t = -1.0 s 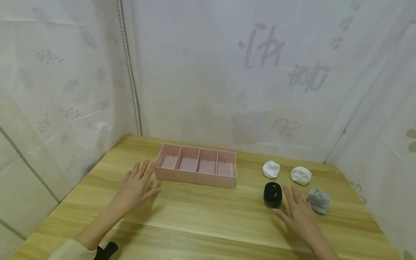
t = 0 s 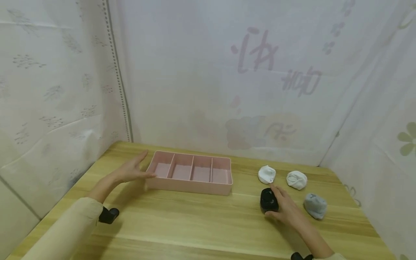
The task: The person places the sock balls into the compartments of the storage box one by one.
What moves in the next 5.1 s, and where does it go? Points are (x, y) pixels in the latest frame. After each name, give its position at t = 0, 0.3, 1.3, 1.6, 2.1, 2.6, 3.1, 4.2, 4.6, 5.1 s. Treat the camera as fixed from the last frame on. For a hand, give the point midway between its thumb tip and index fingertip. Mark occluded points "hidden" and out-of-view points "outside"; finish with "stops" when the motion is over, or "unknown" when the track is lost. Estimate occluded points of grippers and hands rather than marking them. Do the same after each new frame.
black sock ball: (268, 201) (269, 200) (268, 200) (267, 198) (242, 170) (223, 167) (218, 171) (218, 175) stops
right hand: (264, 199) (263, 199) (263, 200) (261, 197) (236, 170) (217, 167) (212, 171) (213, 175) (224, 172) (273, 181)

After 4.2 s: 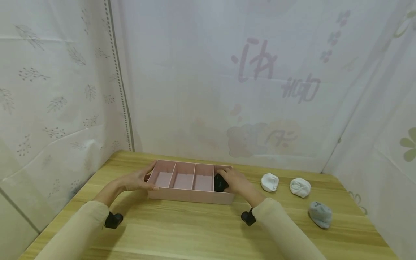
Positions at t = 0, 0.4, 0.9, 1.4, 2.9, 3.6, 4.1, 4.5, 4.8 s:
gray sock ball: (320, 214) (320, 214) (320, 214) (320, 214) (299, 194) (221, 169) (203, 171) (201, 177) (200, 181)
right hand: (216, 183) (227, 180) (276, 188) (310, 204) (293, 192) (216, 167) (197, 172) (194, 179) (194, 181)

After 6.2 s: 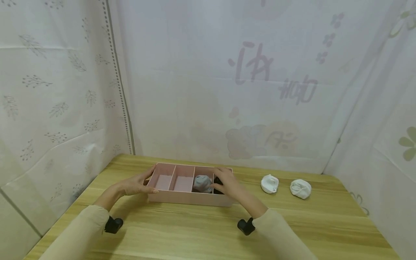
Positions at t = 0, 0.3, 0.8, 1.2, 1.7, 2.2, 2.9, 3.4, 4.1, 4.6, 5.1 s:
white sock ball: (270, 183) (270, 183) (270, 183) (270, 183) (269, 183) (268, 183) (267, 185) (267, 185) (244, 167) (202, 166) (183, 173)
right hand: (204, 179) (223, 177) (250, 176) (263, 179) (264, 182) (264, 183) (266, 182) (267, 181) (244, 165) (201, 163) (181, 169)

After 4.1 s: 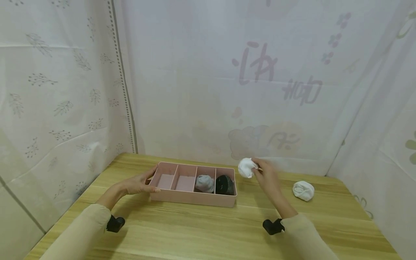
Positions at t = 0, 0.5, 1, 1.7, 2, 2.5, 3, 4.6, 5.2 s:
white sock ball: (247, 168) (204, 166) (186, 173) (184, 184) stops
right hand: (247, 166) (204, 163) (184, 169) (179, 180) (180, 182) (178, 182) (191, 179) (300, 187) (301, 190)

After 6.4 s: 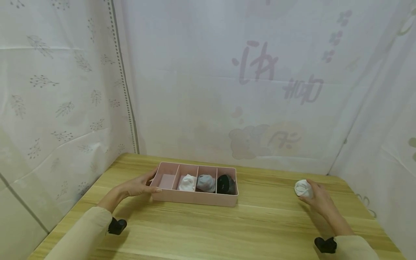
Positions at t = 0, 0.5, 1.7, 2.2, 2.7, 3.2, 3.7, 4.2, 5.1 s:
off-white sock ball: (303, 188) (303, 188) (302, 189) (302, 188) (284, 175) (251, 161) (219, 156) (196, 157) (163, 169)
right hand: (301, 190) (302, 190) (304, 191) (305, 190) (286, 178) (253, 166) (221, 160) (197, 160) (164, 171)

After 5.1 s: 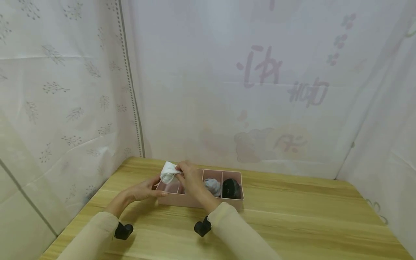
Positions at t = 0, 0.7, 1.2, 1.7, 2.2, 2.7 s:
off-white sock ball: (169, 173) (165, 182) (166, 183) (167, 187) (167, 187) (171, 187)
right hand: (170, 174) (165, 181) (167, 186) (166, 188) (168, 191) (198, 187)

